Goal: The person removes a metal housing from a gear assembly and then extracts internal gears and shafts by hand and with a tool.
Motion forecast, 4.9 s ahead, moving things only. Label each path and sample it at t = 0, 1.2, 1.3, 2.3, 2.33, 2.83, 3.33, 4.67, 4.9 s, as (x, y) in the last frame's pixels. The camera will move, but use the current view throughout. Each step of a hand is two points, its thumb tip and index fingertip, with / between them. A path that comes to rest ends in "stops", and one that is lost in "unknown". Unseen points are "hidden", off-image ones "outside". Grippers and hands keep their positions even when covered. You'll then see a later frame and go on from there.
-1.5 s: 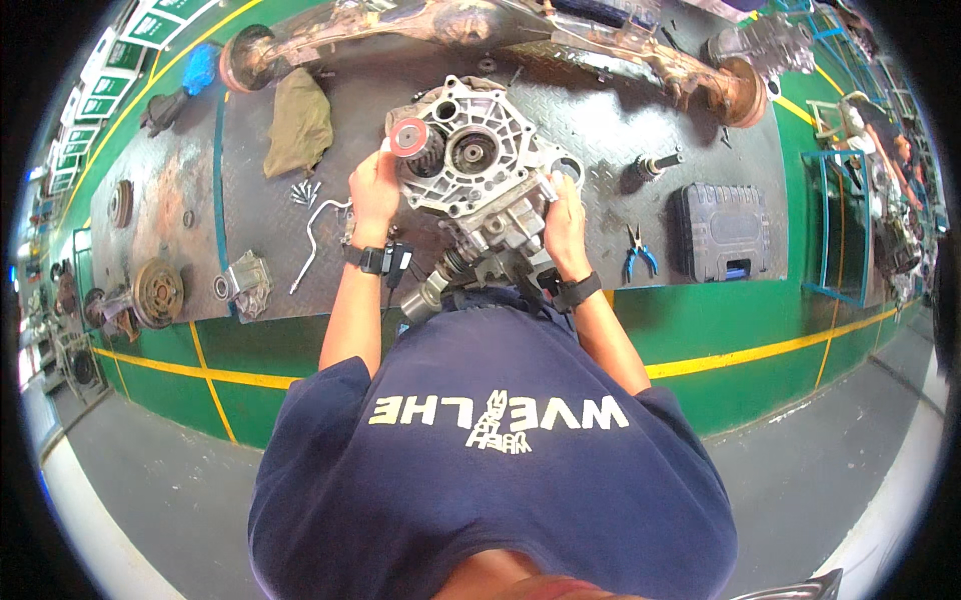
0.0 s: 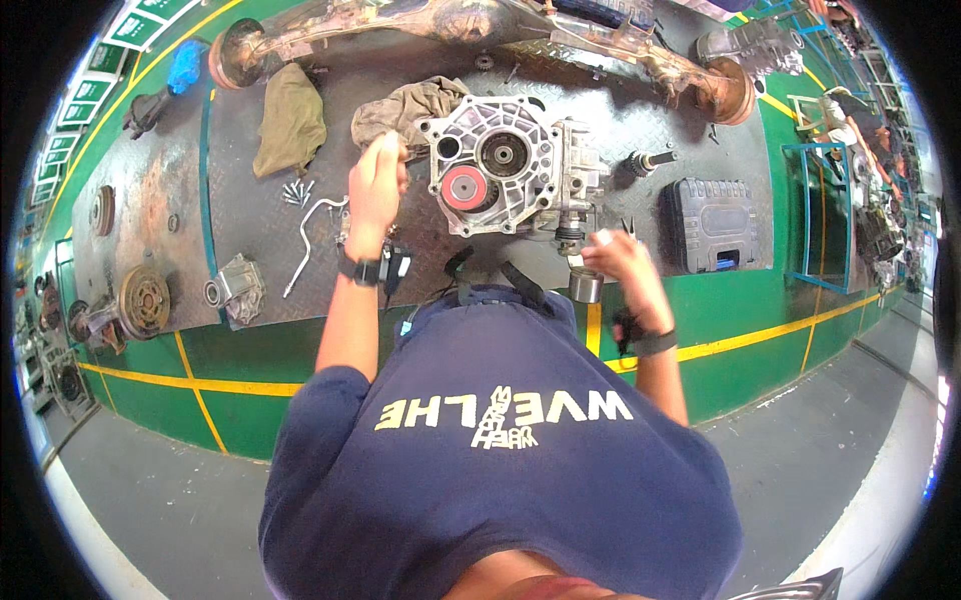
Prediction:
silver metal gearbox assembly: (510, 168) (511, 167) (510, 180) (515, 178) (514, 178) (545, 173) (569, 155) stops
left hand: (397, 140)/(407, 165) (432, 101)/(430, 126) (426, 106)/(427, 129) (425, 115)/(423, 137) (425, 115)/(423, 138) (442, 108)/(433, 136) (450, 99)/(441, 111) (470, 88)/(475, 104) (456, 92)/(465, 115)
right hand: (598, 236)/(598, 236) (570, 265)/(568, 250) (571, 263)/(570, 246) (582, 263)/(575, 245) (583, 263)/(576, 245) (605, 258)/(594, 254) (628, 225)/(615, 223) (628, 225)/(617, 217) (617, 233)/(602, 223)

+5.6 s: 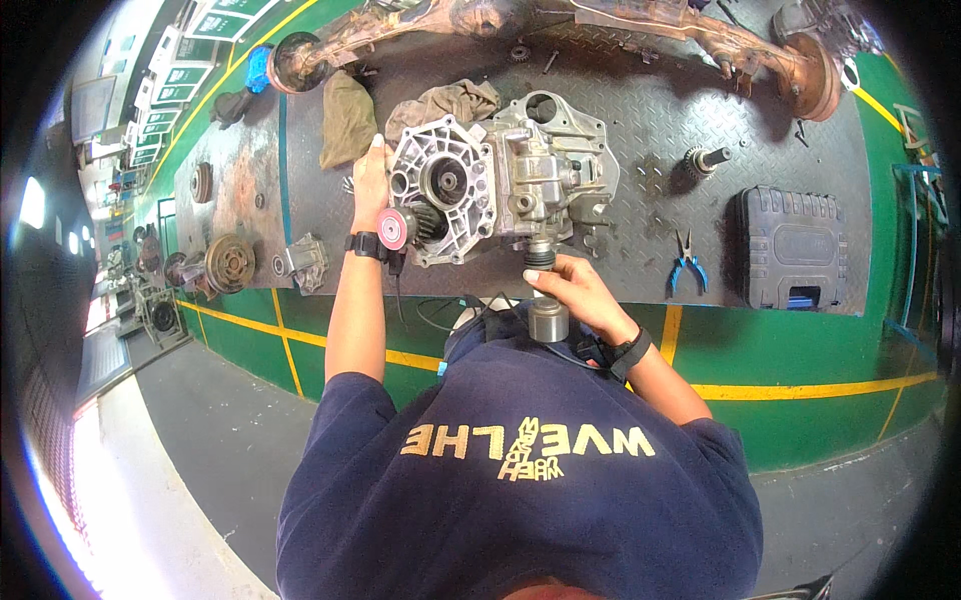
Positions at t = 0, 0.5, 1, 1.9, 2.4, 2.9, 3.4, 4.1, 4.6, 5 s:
silver metal gearbox assembly: (499, 183) (498, 184) (515, 174) (532, 174) (529, 174) (521, 177) (466, 181) (435, 190) (427, 172) (408, 212)
left hand: (376, 139)/(393, 165) (379, 138)/(396, 165) (379, 131)/(398, 154) (385, 131)/(402, 152) (378, 132)/(404, 147) (379, 133)/(398, 156) (370, 140)/(386, 167) (362, 148)/(374, 172) (361, 134)/(373, 162) (350, 158)/(365, 179)
right hand: (529, 276)/(530, 284) (535, 277)/(546, 284) (555, 235)/(564, 234) (554, 325)/(563, 314) (552, 324)/(556, 310) (540, 326)/(538, 315) (508, 317)/(512, 311) (499, 290)/(494, 301) (493, 280)/(490, 290) (483, 319)/(479, 329)

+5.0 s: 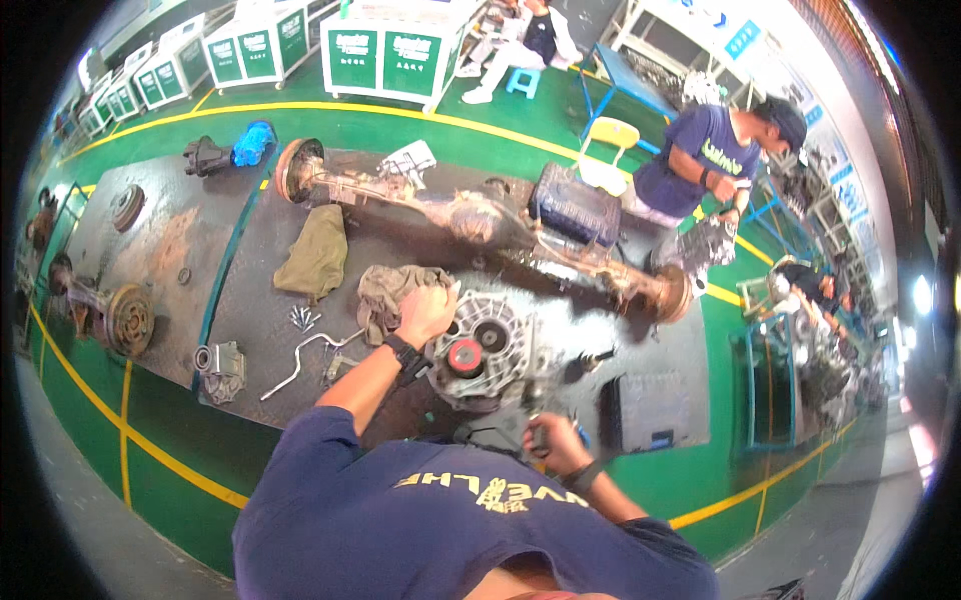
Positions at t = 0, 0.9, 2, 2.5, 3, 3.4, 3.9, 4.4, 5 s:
silver metal gearbox assembly: (490, 348) (492, 359) (499, 345) (501, 346) (510, 340) (513, 338) (506, 335) (512, 343) (514, 338)
left hand: (454, 293)/(438, 313) (451, 306)/(438, 324) (463, 290)/(448, 308) (462, 298)/(446, 314) (487, 368)/(488, 339) (479, 372)/(501, 342) (463, 290)/(444, 306) (468, 290)/(454, 308) (470, 286)/(455, 305)
right hand: (529, 427)/(525, 434) (529, 435)/(523, 441) (530, 420)/(524, 426) (531, 418)/(525, 424) (538, 414)/(532, 418) (540, 414)/(533, 420) (537, 411)/(531, 419) (545, 415)/(537, 421) (548, 409)/(540, 415)

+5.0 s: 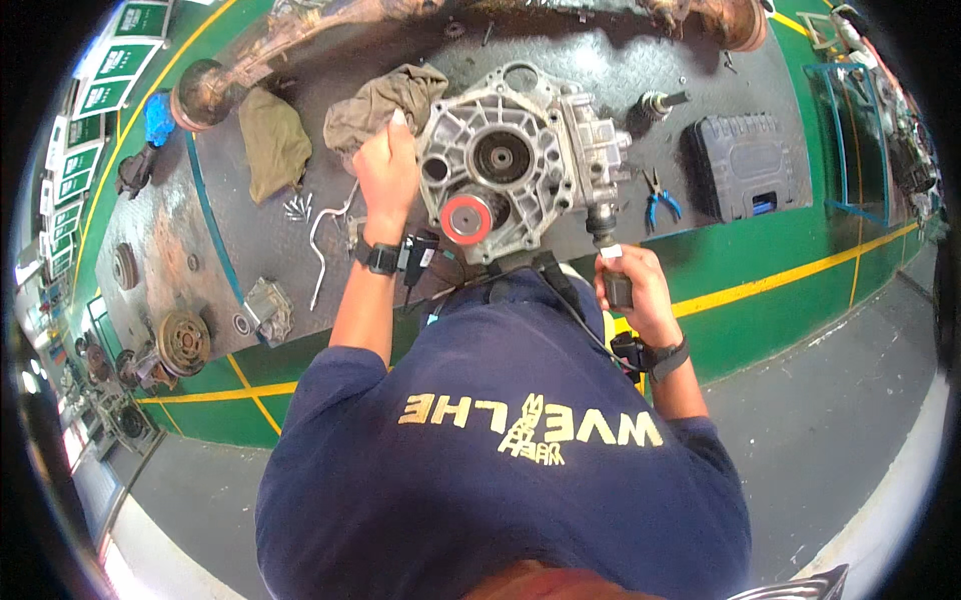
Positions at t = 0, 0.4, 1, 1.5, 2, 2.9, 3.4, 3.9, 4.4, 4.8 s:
silver metal gearbox assembly: (515, 165) (513, 177) (517, 183) (528, 145) (536, 91) (550, 98) (545, 80) (577, 125) (554, 146) (553, 128)
left hand: (402, 122)/(402, 155) (401, 127)/(400, 157) (409, 118)/(405, 146) (408, 77)/(411, 111) (415, 60)/(420, 92) (416, 60)/(414, 100) (417, 31)/(412, 74) (528, 173)/(523, 157) (486, 127)/(491, 157) (420, 166)/(444, 178)
right hand: (608, 263)/(599, 274) (603, 272)/(593, 281) (602, 273)/(593, 281) (634, 217)/(625, 233) (639, 191)/(629, 201) (653, 198)/(639, 212) (649, 174)/(636, 188) (663, 218)/(645, 232) (621, 257)/(612, 275) (623, 257)/(618, 260)

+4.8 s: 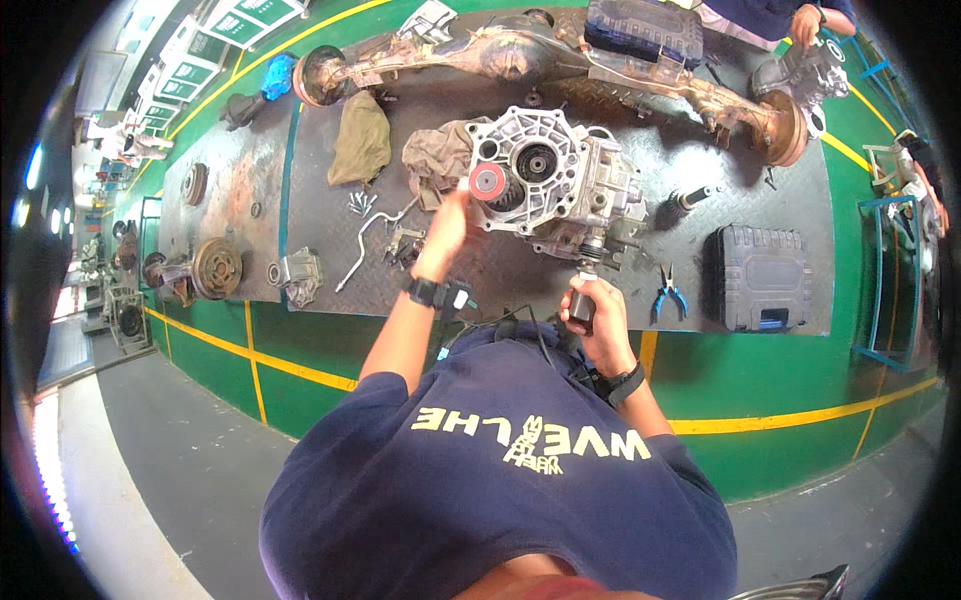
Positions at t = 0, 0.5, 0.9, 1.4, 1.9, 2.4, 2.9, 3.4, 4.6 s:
silver metal gearbox assembly: (553, 177) (551, 180) (554, 174) (552, 166) (535, 156) (536, 150) (540, 140) (537, 150) (542, 187)
left hand: (457, 179)/(473, 196) (477, 188)/(474, 213) (474, 178)/(478, 201) (474, 175)/(480, 197) (468, 171)/(479, 199) (471, 156)/(482, 173) (468, 156)/(482, 175) (469, 159)/(479, 181) (461, 179)/(473, 197)
right hand: (577, 281)/(575, 285) (577, 279)/(571, 281) (570, 274)/(565, 278) (610, 251)/(615, 267) (591, 127)/(609, 148) (608, 129)/(620, 147) (605, 117)/(619, 146) (606, 122)/(618, 148) (613, 162)/(620, 184)

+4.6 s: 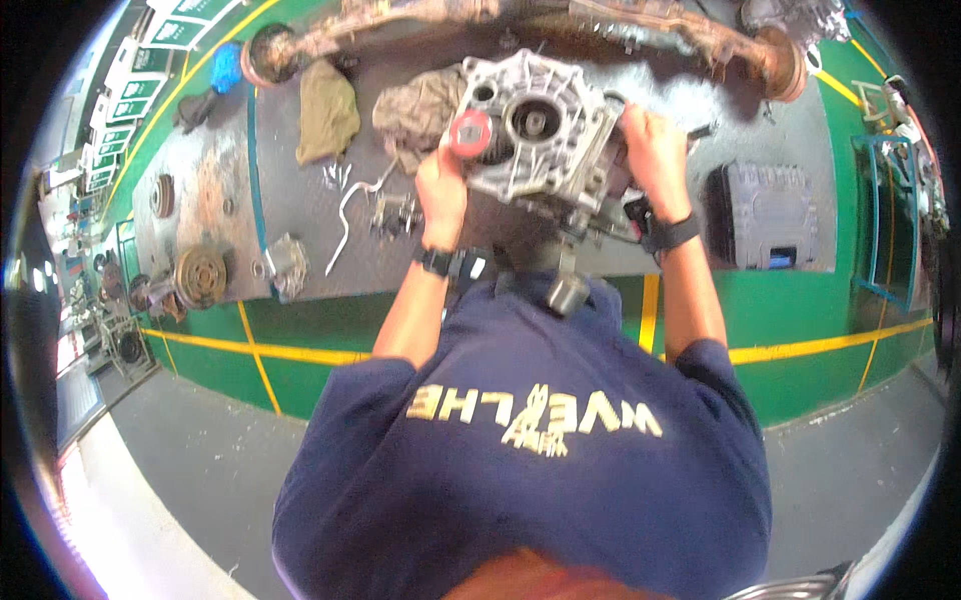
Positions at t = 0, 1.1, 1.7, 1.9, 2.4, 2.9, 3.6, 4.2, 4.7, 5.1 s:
silver metal gearbox assembly: (541, 135) (560, 131) (605, 124) (585, 125) (550, 122) (532, 138) (516, 143) (526, 146) (517, 148) (527, 147)
left hand: (443, 137)/(459, 155) (453, 106)/(469, 114) (540, 25)/(509, 43) (492, 55)/(466, 81) (454, 131)/(452, 169) (457, 128)/(442, 163) (440, 132)/(436, 168) (443, 131)/(439, 164) (439, 135)/(434, 167) (446, 130)/(442, 159)
right hand: (623, 101)/(632, 126) (643, 109)/(646, 124) (572, 279)/(598, 270) (634, 257)/(647, 254) (677, 142)/(673, 155) (665, 166)/(667, 170) (656, 164)/(663, 165) (653, 176)/(655, 175) (646, 174)/(655, 165) (662, 186)/(656, 179)

